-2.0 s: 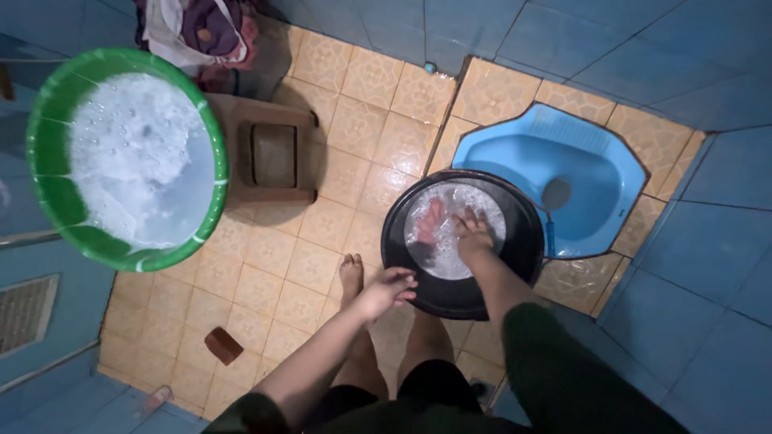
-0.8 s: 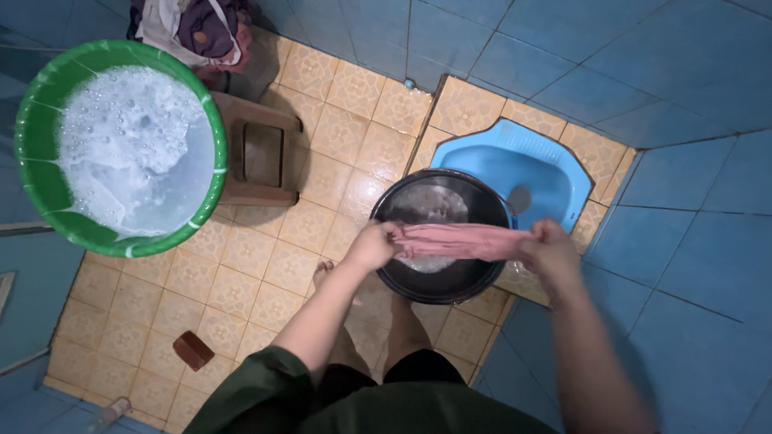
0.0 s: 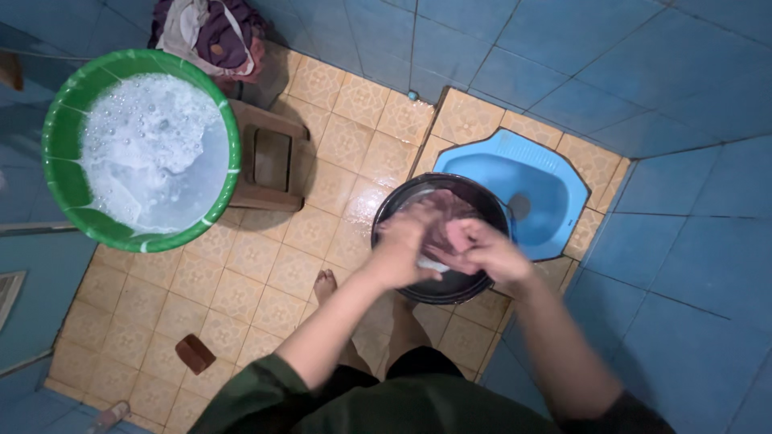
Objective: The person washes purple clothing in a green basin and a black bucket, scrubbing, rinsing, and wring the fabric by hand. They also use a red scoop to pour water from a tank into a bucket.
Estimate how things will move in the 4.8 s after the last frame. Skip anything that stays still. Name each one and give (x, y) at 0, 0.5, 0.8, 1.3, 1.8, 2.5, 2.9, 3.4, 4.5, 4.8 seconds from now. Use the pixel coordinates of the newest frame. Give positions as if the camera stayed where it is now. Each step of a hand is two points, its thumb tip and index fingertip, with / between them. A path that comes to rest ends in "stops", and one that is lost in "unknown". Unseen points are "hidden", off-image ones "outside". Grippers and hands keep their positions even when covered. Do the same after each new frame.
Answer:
pink garment: (446, 231) (476, 227) (505, 215) (510, 176) (486, 171) (478, 202) (452, 239) (437, 239) (487, 214) (498, 172)
left hand: (433, 275)/(433, 214) (433, 281)/(416, 236) (451, 215)/(456, 201) (454, 97)/(457, 123) (556, 98)/(589, 103) (421, 205)/(427, 178) (419, 253)/(421, 218) (420, 236)/(427, 219) (506, 179)/(509, 184) (493, 155)/(539, 154)
right hand: (466, 259)/(451, 231) (538, 252)/(493, 230) (582, 243)/(562, 205) (703, 130)/(686, 134) (495, 155)/(486, 139) (538, 198)/(533, 178) (470, 253)/(459, 234) (452, 248)/(456, 239) (465, 234)/(545, 195) (479, 194)/(496, 168)

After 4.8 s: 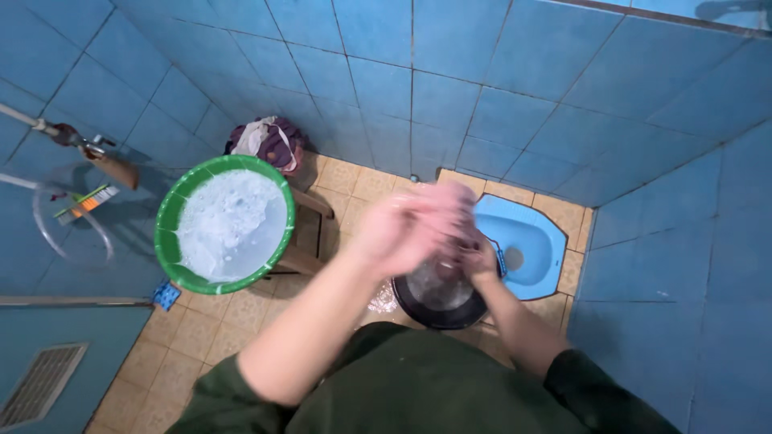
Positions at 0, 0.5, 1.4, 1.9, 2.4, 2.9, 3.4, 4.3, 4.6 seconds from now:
pink garment: (451, 223) (409, 242) (459, 219) (473, 210) (428, 211) (391, 243) (320, 141) (200, 146) (200, 146)
left hand: (428, 202)/(453, 198) (366, 237)/(390, 247) (411, 230)/(452, 228) (456, 236)/(445, 222) (435, 300)/(440, 291) (296, 262)/(312, 266) (217, 300)/(236, 297) (186, 282)/(195, 282) (190, 285)/(158, 278)
right hand: (450, 247)/(459, 227) (413, 251)/(396, 237) (470, 208)/(451, 184) (465, 216)/(443, 206) (401, 219)/(410, 218) (379, 224)/(362, 233) (271, 136)/(254, 133) (269, 205)/(270, 203) (256, 209)/(257, 198)

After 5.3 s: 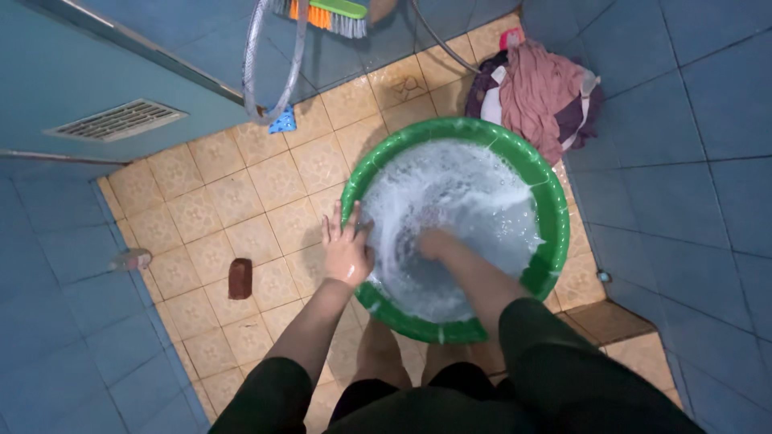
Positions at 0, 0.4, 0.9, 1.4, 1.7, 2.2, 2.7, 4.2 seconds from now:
green plastic basin: (455, 229) (455, 229) (455, 229) (448, 228) (455, 226) (443, 226) (433, 223) (372, 191)
left hand: (365, 248)/(371, 224) (375, 250)/(369, 234) (379, 245)/(374, 230) (380, 249)/(376, 237) (378, 244)/(380, 226) (356, 236)/(342, 230) (359, 283)/(339, 275) (263, 209)/(247, 187)
right hand: (421, 243)/(423, 234) (457, 225)/(465, 213) (407, 252)/(408, 243) (508, 275)/(561, 260) (521, 273)/(539, 266) (538, 249)/(530, 247) (537, 232)/(510, 235) (431, 221)/(421, 217)

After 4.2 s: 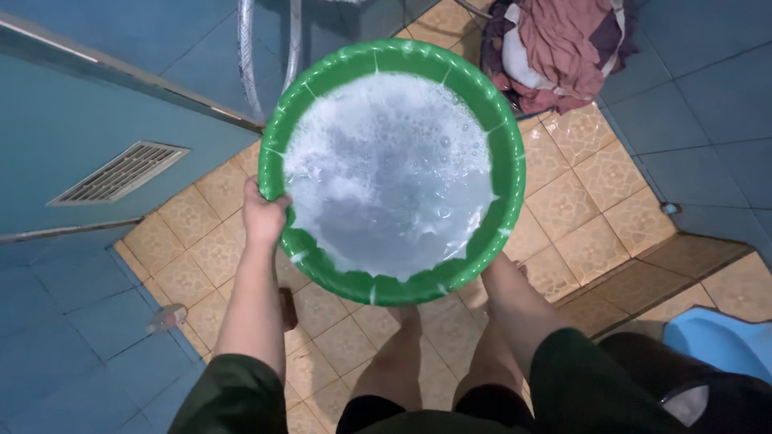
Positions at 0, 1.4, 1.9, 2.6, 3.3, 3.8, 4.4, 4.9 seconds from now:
pink garment: (564, 43) (564, 43) (564, 43) (583, 64) (545, 81) (551, 71) hidden hidden
green plastic basin: (392, 171) (412, 197) stops
purple garment: hidden hidden hidden hidden (562, 59) (568, 73) (561, 93) (573, 95)
bundle of mixed clothes: (557, 51) (557, 51) (557, 51) (576, 81) (567, 97) (554, 108) (555, 123) (570, 109)
left hand: (286, 197)/(268, 176) (590, 210)/(580, 188) (630, 121)/(628, 89) (571, 117)/(563, 103) (560, 126)/(545, 125) (568, 101)/(563, 100) (555, 135)/(546, 136) (579, 103)/(568, 105)
right hand: (457, 194)/(446, 192) (683, 138)/(664, 138) (648, 114)/(638, 90) (584, 117)/(571, 102) (581, 127)/(570, 127) (577, 133)/(564, 117) (584, 121)/(575, 122) (591, 123)/(587, 114)

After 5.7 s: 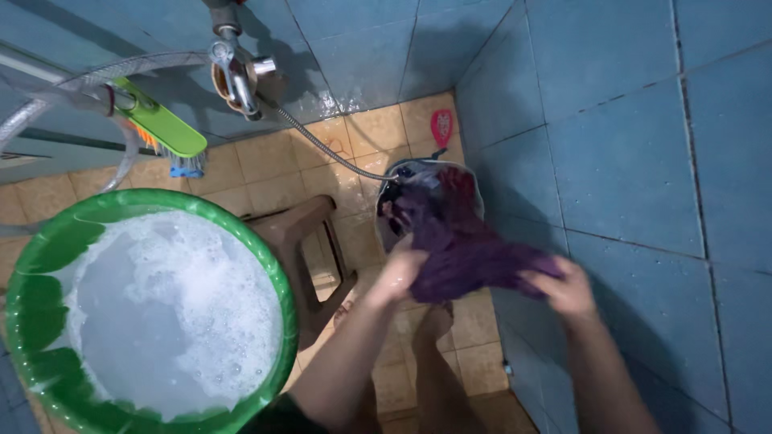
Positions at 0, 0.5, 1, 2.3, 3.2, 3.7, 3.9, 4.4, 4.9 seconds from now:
purple garment: (470, 259) (422, 214) (413, 204) (475, 214) (563, 228) (499, 249) (574, 237) (518, 243) (451, 258)
left hand: (431, 258)/(438, 236) (410, 235)/(405, 224) (415, 235)/(410, 225) (457, 294)/(423, 241) (559, 336)/(576, 262) (513, 266)/(566, 283) (631, 370)/(639, 330) (511, 399)/(508, 383) (418, 392)/(436, 362)
right hand: (528, 274)/(525, 262) (435, 235)/(433, 219) (442, 227)/(442, 228) (527, 240)/(534, 243) (682, 297)/(625, 248) (508, 428)/(548, 374) (667, 349)/(623, 296) (478, 259)/(481, 230) (433, 248)/(433, 247)

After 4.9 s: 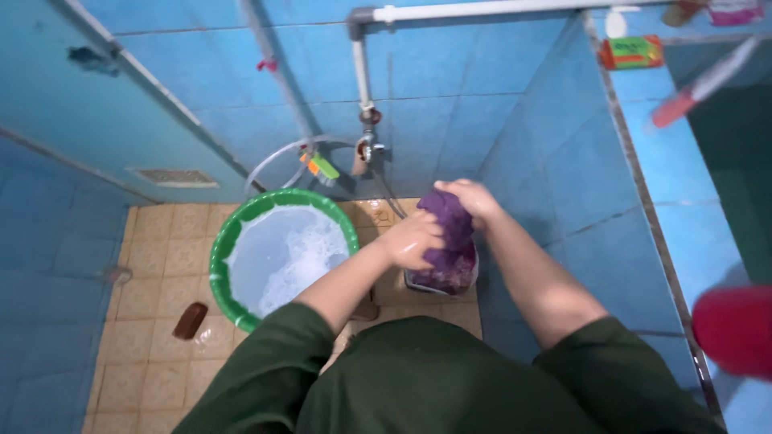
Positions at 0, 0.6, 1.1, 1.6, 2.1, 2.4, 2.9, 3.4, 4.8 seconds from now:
purple garment: (446, 225) (336, 233) (325, 211) (305, 195) (300, 225) (232, 222) (273, 206) (319, 218) (267, 217)
left hand: (426, 265)/(437, 249) (298, 224)/(295, 227) (281, 235)/(288, 240) (296, 206)/(306, 217) (284, 211)/(297, 208) (236, 193)/(255, 194) (252, 199)/(243, 209) (244, 209)/(250, 215) (251, 164)/(262, 164)
right hand: (441, 182)/(439, 190) (368, 197)/(366, 193) (350, 244)/(342, 226) (280, 223)/(282, 207) (298, 200)/(299, 193) (210, 237)/(217, 197) (288, 203)/(300, 190) (326, 254)/(328, 242) (300, 206)/(328, 194)

